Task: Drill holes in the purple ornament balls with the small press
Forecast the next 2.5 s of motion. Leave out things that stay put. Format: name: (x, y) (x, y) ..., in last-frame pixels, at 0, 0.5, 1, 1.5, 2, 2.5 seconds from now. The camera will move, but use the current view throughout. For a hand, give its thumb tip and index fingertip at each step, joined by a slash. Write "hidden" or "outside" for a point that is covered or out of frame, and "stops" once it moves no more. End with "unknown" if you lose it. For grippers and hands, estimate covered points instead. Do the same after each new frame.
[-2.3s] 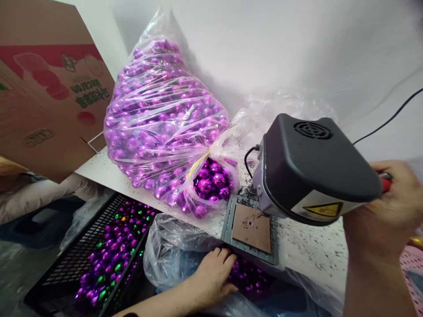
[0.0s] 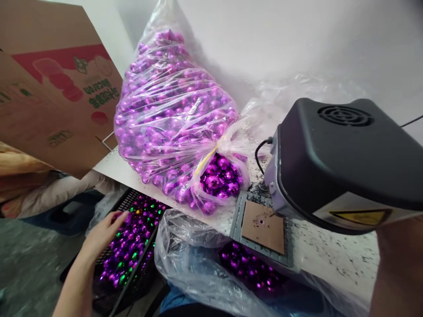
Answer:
shiny purple ornament ball: hidden hidden (219, 197) (241, 218) (248, 215) (261, 219)
left hand: (130, 210)/(126, 213) (215, 187)/(217, 177) (211, 189)/(222, 188) (249, 219)/(243, 209) (250, 213)/(249, 205) (267, 226)/(266, 213)

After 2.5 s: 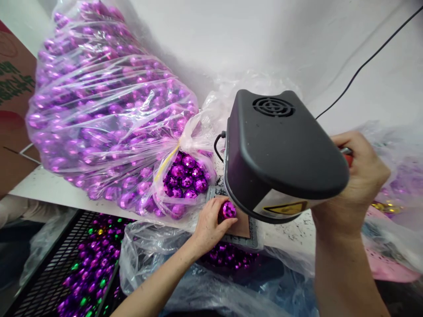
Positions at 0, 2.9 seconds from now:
left hand: (233, 217)/(232, 204) (243, 219)/(239, 206)
right hand: (313, 141)/(309, 152) (276, 233)/(273, 224)

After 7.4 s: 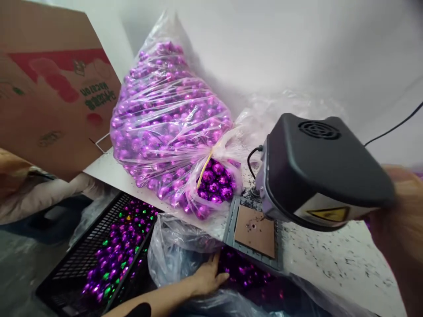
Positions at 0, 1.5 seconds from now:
left hand: (227, 279)/(222, 252) (257, 227)/(256, 214)

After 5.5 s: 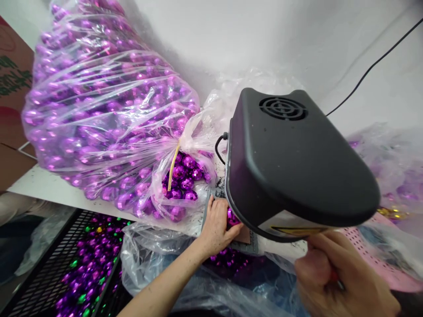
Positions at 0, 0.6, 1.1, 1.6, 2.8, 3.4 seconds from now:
press lever with red handle: (332, 276) (327, 272) (324, 270) (302, 258) (364, 167) (361, 170)
left hand: (242, 223)/(239, 211) (242, 223)/(240, 212) (242, 222)/(238, 210) (242, 223)/(240, 209) (184, 184)/(188, 174) (194, 187)/(199, 180)
right hand: (302, 244)/(293, 231) (290, 243)/(289, 235) (293, 240)/(294, 250) (284, 242)/(278, 242) (322, 159)/(316, 160) (318, 150)/(318, 162)

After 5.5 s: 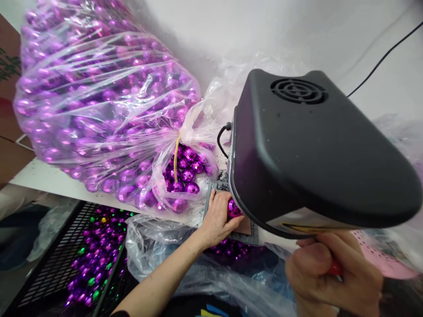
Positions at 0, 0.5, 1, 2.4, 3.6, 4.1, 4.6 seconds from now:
press lever with red handle: hidden (327, 265) (344, 268) (386, 160) (389, 159) (382, 252) hidden
shiny purple ornament ball: hidden hidden hidden (202, 191) (235, 209) stops
left hand: (243, 217)/(242, 201) (243, 217)/(243, 202) (241, 216)/(239, 199) (197, 186)/(205, 180) (243, 214)/(240, 203) (244, 216)/(239, 200) (244, 216)/(241, 203)

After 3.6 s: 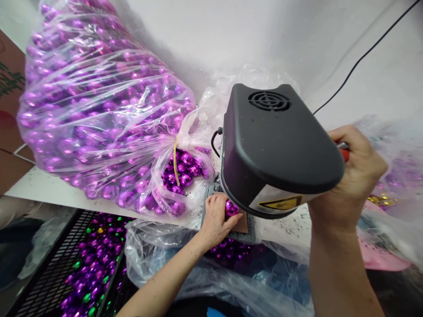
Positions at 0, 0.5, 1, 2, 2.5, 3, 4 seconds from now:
press lever with red handle: (344, 152) (347, 229) hidden hidden hidden (347, 148) (345, 148)
shiny purple ornament ball: (232, 209) (232, 208) (231, 208) (231, 209) (223, 257) hidden hidden
left hand: (239, 213)/(236, 203) (240, 215)/(235, 200) (240, 215)/(237, 203) (240, 214)/(235, 203) (227, 269)/(228, 245) (186, 183)/(195, 180) (228, 212)/(224, 196)
right hand: (312, 136)/(311, 152) (310, 206)/(303, 197) unknown

